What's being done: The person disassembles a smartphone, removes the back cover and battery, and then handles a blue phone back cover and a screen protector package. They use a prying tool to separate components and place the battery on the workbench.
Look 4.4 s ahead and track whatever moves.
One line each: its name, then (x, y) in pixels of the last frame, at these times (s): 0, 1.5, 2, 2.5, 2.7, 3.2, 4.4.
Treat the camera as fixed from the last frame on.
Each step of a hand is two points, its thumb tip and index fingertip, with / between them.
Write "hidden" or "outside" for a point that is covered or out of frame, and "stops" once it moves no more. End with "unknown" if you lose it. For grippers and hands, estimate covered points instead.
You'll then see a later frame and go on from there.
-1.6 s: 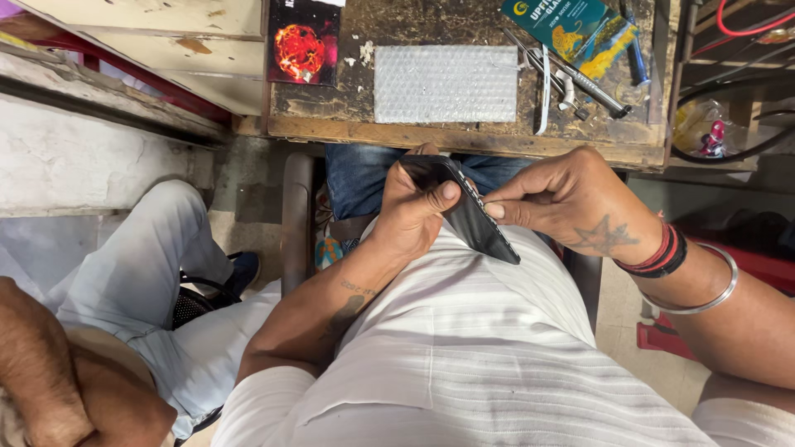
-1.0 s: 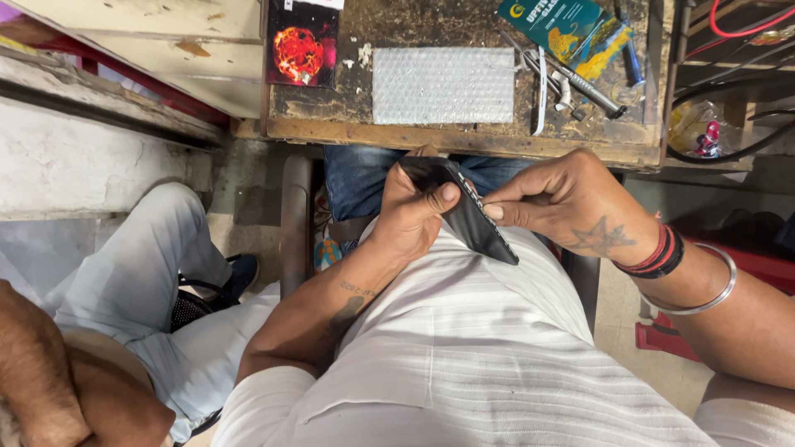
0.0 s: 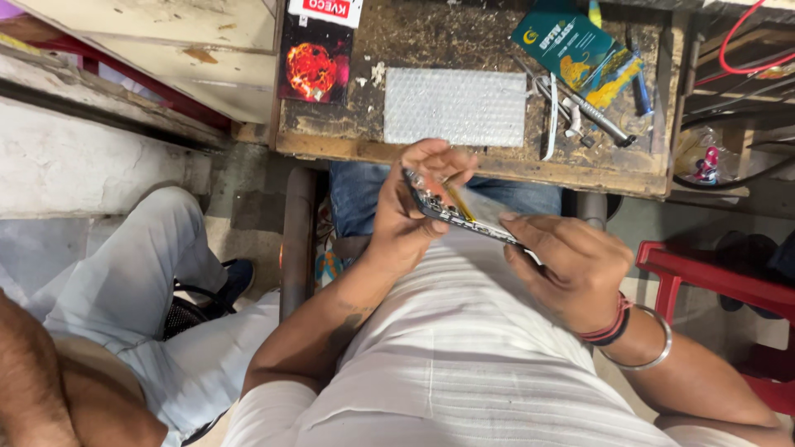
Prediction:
black smartphone without back cover: (475, 216) (488, 112) (482, 91) (474, 65) (489, 84) (489, 86) (466, 99)
left hand: (447, 225)/(442, 148) (459, 109)/(463, 97) unknown
right hand: (510, 244)/(510, 218) (488, 161)/(504, 121) unknown

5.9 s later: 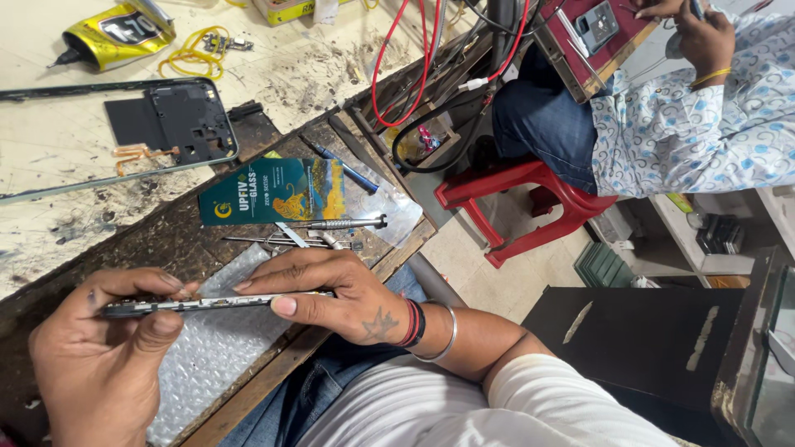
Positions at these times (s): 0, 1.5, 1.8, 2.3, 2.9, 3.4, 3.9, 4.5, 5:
black smartphone without back cover: (217, 303) (235, 295) (242, 294) (252, 302) (261, 298) (260, 300) (263, 297) (267, 291) (267, 290)
left hand: (181, 305)/(165, 291) (227, 282)/(201, 269) (233, 286)/(204, 268) (245, 294)/(213, 273) (256, 294)/(221, 271) (256, 294)/(223, 273) (260, 286)/(224, 262) stops
right hand: (281, 307)/(256, 296) (280, 309)/(253, 276) (284, 312)/(256, 279) (295, 286)/(273, 267) (294, 280)/(286, 266) (296, 282)/(292, 272) (294, 281)/(292, 270) (306, 267)/(299, 258) (305, 266)/(299, 256)

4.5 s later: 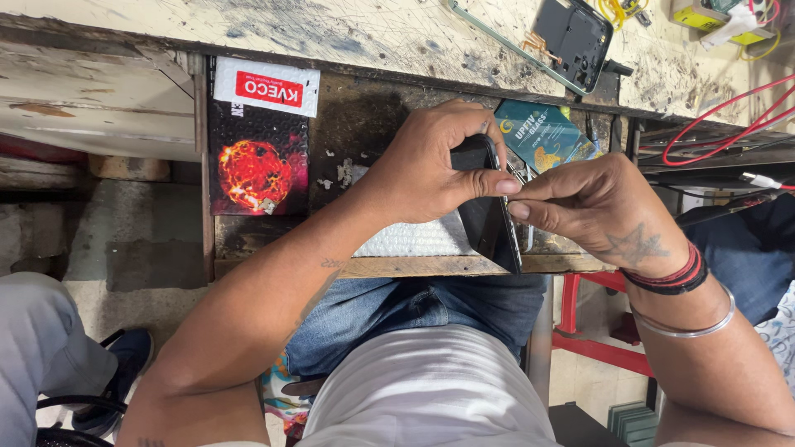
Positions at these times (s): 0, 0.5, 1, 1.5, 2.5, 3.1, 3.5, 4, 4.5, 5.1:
right hand: (521, 212)/(516, 202) (519, 211)/(516, 201) (516, 211)/(514, 203) (520, 213)/(516, 204) (523, 209)/(521, 201) (525, 209)/(525, 205) (526, 209)/(528, 205) (525, 208)/(525, 201) (524, 208)/(523, 203) (482, 241)/(505, 197)

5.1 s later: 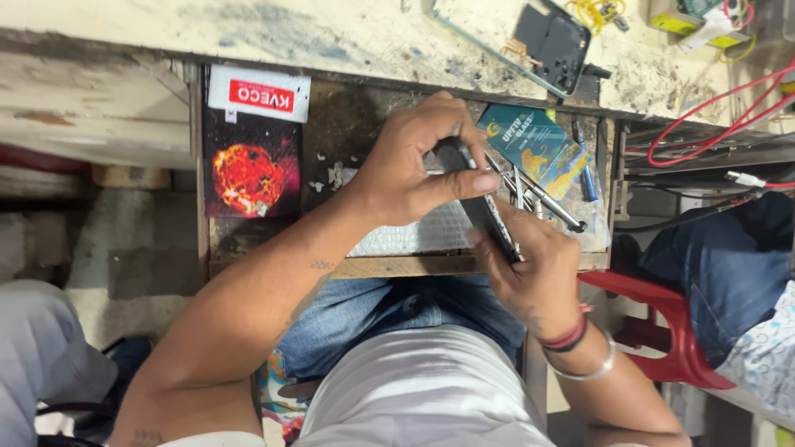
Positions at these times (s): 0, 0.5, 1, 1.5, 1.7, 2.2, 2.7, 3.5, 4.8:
black smartphone without back cover: (478, 205) (484, 169) (447, 160) (444, 196) (446, 196) (471, 158) (510, 155) (442, 176) (429, 191)
left hand: (496, 187)/(476, 162) (482, 224)/(494, 88) (451, 177)/(489, 104) (438, 176)/(481, 191) (441, 175)/(480, 197) (505, 192)/(466, 131) (490, 149)/(486, 137) (468, 153)/(465, 138) (444, 169)/(430, 157)
right hand: (473, 241)/(494, 198) (506, 211)/(504, 164) (448, 283)/(475, 199) (493, 180)/(507, 164) (488, 181)/(501, 163) (469, 239)/(491, 199) (515, 207)/(514, 180) (456, 225)/(458, 201) (460, 218)/(454, 204)

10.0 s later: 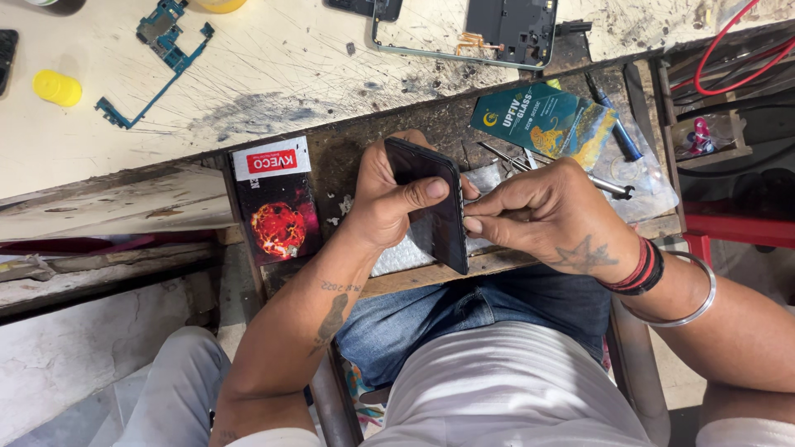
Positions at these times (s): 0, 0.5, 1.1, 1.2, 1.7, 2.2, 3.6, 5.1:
black smartphone without back cover: (432, 205) (433, 205) (424, 200) (423, 204) (475, 190) (464, 180) (482, 162) (486, 163)
left hand: (446, 185)/(432, 175) (446, 184)/(432, 175) (418, 183)/(415, 168) (403, 190)/(408, 171) (426, 235)/(436, 105) (431, 210)/(434, 98) (505, 202)/(434, 91) (499, 206)/(441, 87)
right hand: (476, 230)/(472, 216) (478, 229)/(471, 215) (465, 252)/(458, 214) (440, 275)/(447, 209) (496, 231)/(485, 163) (458, 247)/(457, 178) (504, 213)/(505, 145) (509, 225)/(517, 152)

